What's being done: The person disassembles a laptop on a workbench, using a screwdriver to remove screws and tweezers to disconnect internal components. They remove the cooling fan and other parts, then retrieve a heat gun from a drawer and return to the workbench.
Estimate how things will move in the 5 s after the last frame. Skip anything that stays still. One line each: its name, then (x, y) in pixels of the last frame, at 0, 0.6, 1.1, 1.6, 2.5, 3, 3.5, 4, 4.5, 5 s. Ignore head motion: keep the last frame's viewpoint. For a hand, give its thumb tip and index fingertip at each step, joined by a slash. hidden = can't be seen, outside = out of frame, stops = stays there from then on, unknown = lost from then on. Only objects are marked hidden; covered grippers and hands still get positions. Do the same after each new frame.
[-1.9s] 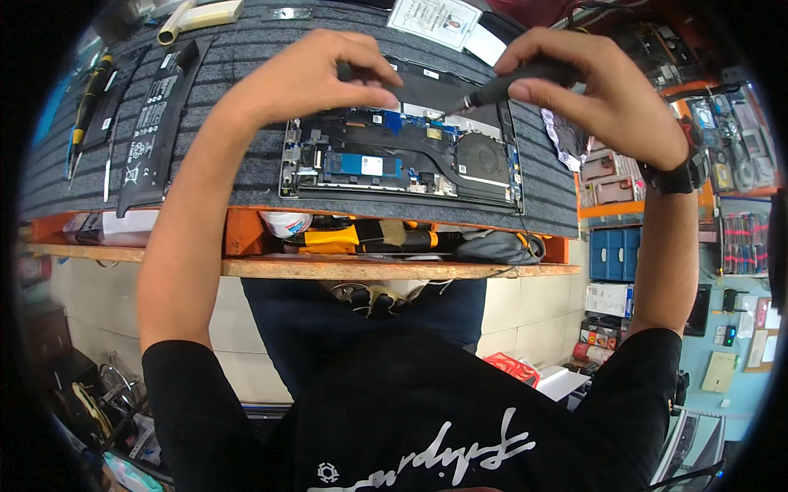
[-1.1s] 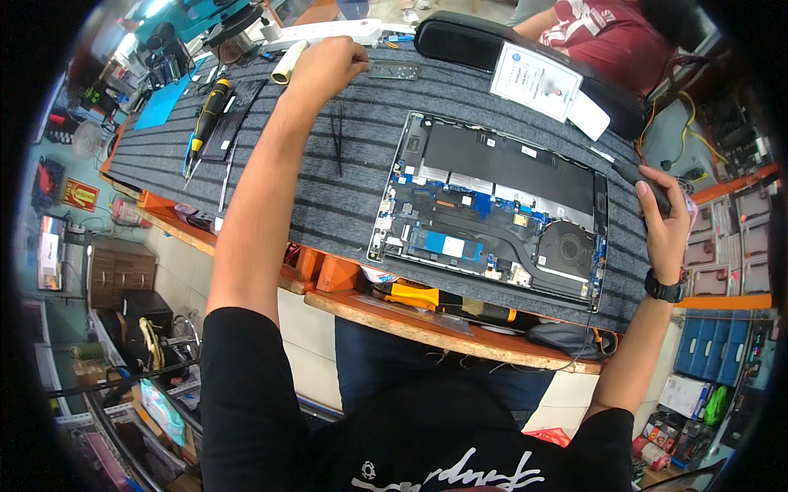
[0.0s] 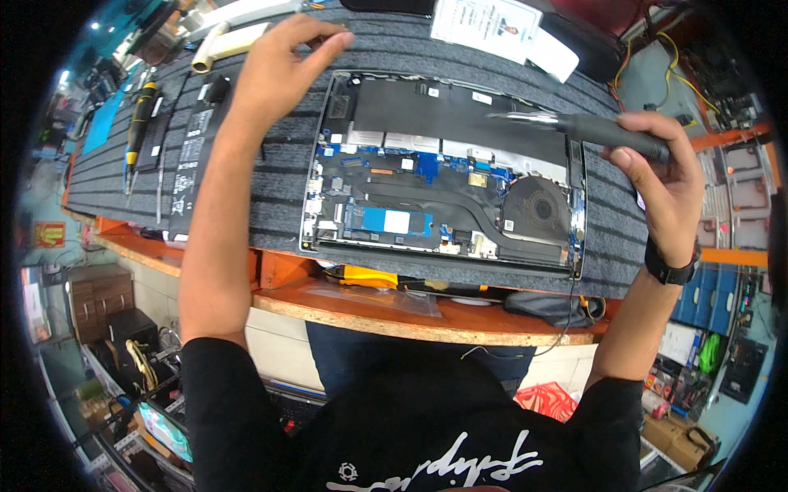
black-handled screwdriver: (591, 129) (489, 133) (471, 133) (439, 147) (430, 141) hidden hidden hidden hidden hidden
left hand: (343, 42)/(338, 33) (349, 47)/(338, 36) (353, 44)/(343, 35) (352, 48)/(340, 40) (355, 46)/(345, 38) (365, 57)/(355, 46) (380, 108)/(387, 87) (389, 141)/(393, 126) (356, 71)/(351, 58) (354, 61)/(351, 49)
right hand: (618, 152)/(626, 118) (520, 153)/(511, 118) (493, 144)/(486, 109) (459, 134)/(450, 114) (440, 141)/(419, 128) unknown

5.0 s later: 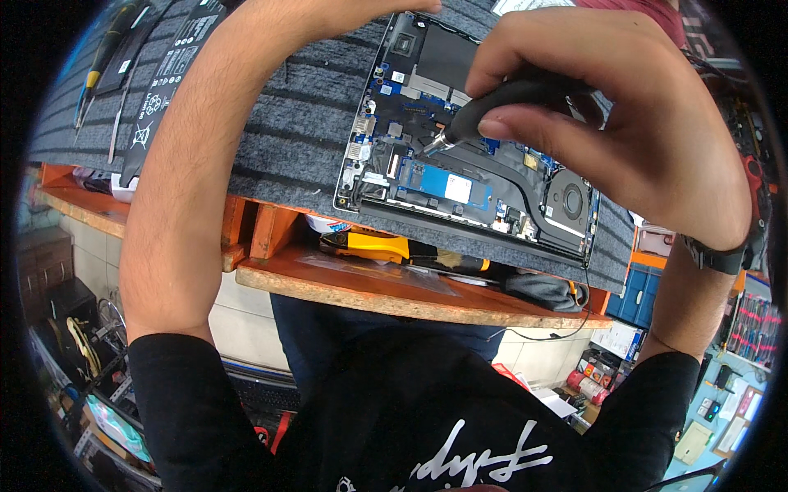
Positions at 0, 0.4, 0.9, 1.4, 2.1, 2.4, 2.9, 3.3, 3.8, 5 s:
black-handled screwdriver: hidden hidden hidden (449, 136) (447, 129) (479, 114) hidden hidden hidden hidden
left hand: (438, 1)/outside outside outside outside outside outside (391, 88)/(404, 69) (403, 89)/(404, 78) (372, 8)/(361, 2) outside

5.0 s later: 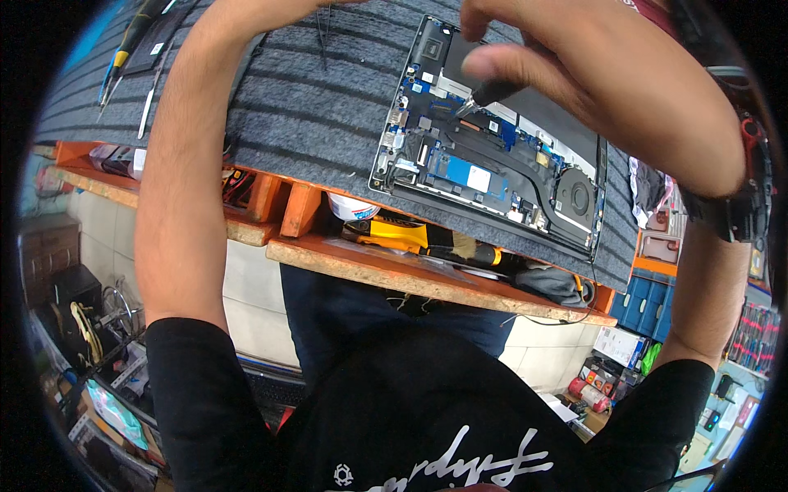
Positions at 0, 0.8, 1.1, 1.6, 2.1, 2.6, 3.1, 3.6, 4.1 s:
black-handled screwdriver: hidden (502, 91) (500, 91) (514, 77) (518, 79) (534, 66) (593, 93) (582, 150) (570, 151)
left hand: outside outside outside (430, 0)/outside (440, 56)/(455, 42) (457, 114)/(457, 93) (468, 134)/(473, 109) (465, 52)/(474, 48) (461, 29)/(465, 22)

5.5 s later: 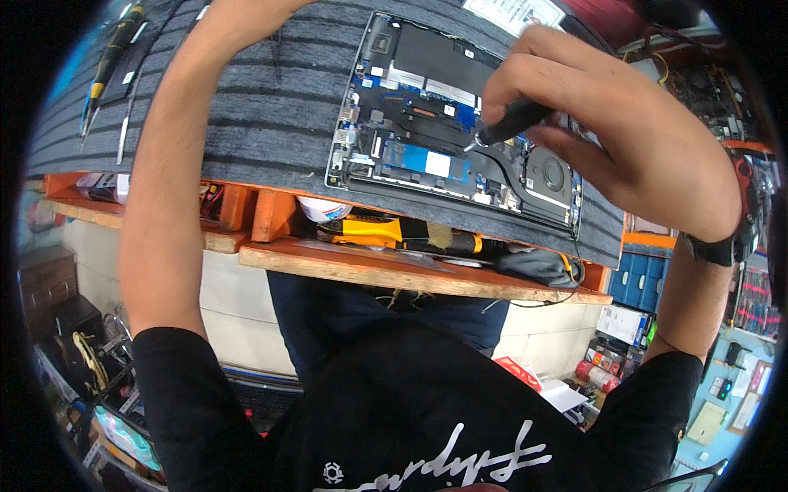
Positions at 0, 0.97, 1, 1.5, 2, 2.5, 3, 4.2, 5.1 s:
black-handled screwdriver: (515, 121) (494, 135) (495, 134) (500, 133) (500, 126) (511, 118) (520, 122) (532, 116) (634, 135)
left hand: outside outside outside outside outside outside (390, 34)/(405, 26) (409, 87)/(428, 73) outside
right hand: (518, 134)/(508, 114) (508, 123)/(513, 110) (508, 122)/(513, 110) (519, 120)/(513, 104) (514, 109)/(514, 94) (521, 128)/(519, 97) (536, 133)/(522, 107) (557, 129)/(532, 111) (645, 145)/(644, 133)

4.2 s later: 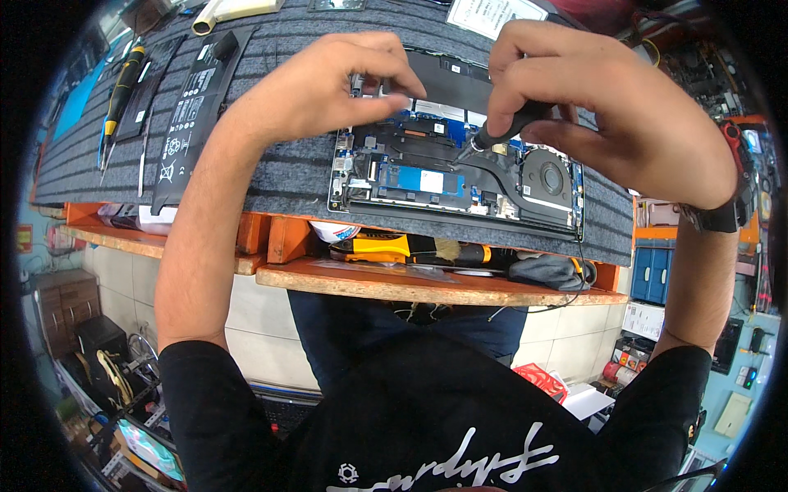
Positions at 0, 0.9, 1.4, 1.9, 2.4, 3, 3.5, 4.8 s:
black-handled screwdriver: (507, 125) (631, 126) (632, 145) (622, 152) (603, 145) stops
left hand: (397, 109)/(414, 94) (298, 5)/outside (313, 4)/(310, 0) outside (349, 44)/(357, 28) (416, 150)/(437, 120) (436, 167)/(455, 146) (472, 186)/(494, 171)
right hand: (536, 135)/(505, 121) (644, 135)/(642, 123) (640, 154)/(640, 144) (627, 155)/(628, 151) (604, 158)/(608, 146) (580, 174)/(577, 153) (594, 160)/(593, 147) (569, 170)/(562, 154)

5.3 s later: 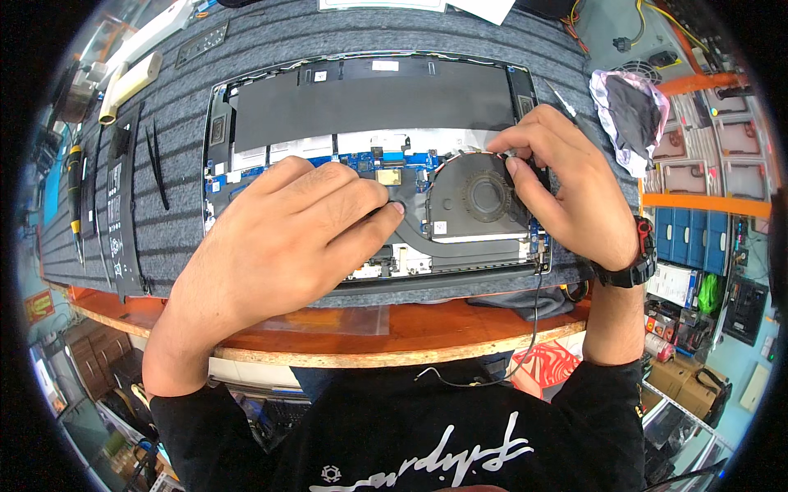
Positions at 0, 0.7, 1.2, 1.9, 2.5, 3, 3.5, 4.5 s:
left hand: (350, 245)/(384, 212) (355, 256)/(376, 221) (246, 225)/(228, 82) (221, 246)/(190, 85) (223, 275)/(192, 111) (222, 267)/(191, 112) unknown
right hand: (520, 164)/(508, 148) (447, 176)/(445, 160) (451, 181)/(446, 163) (464, 173)/(450, 158) (470, 176)/(452, 165) (478, 170)/(440, 168) (464, 169)/(422, 171) (465, 164)/(431, 170)

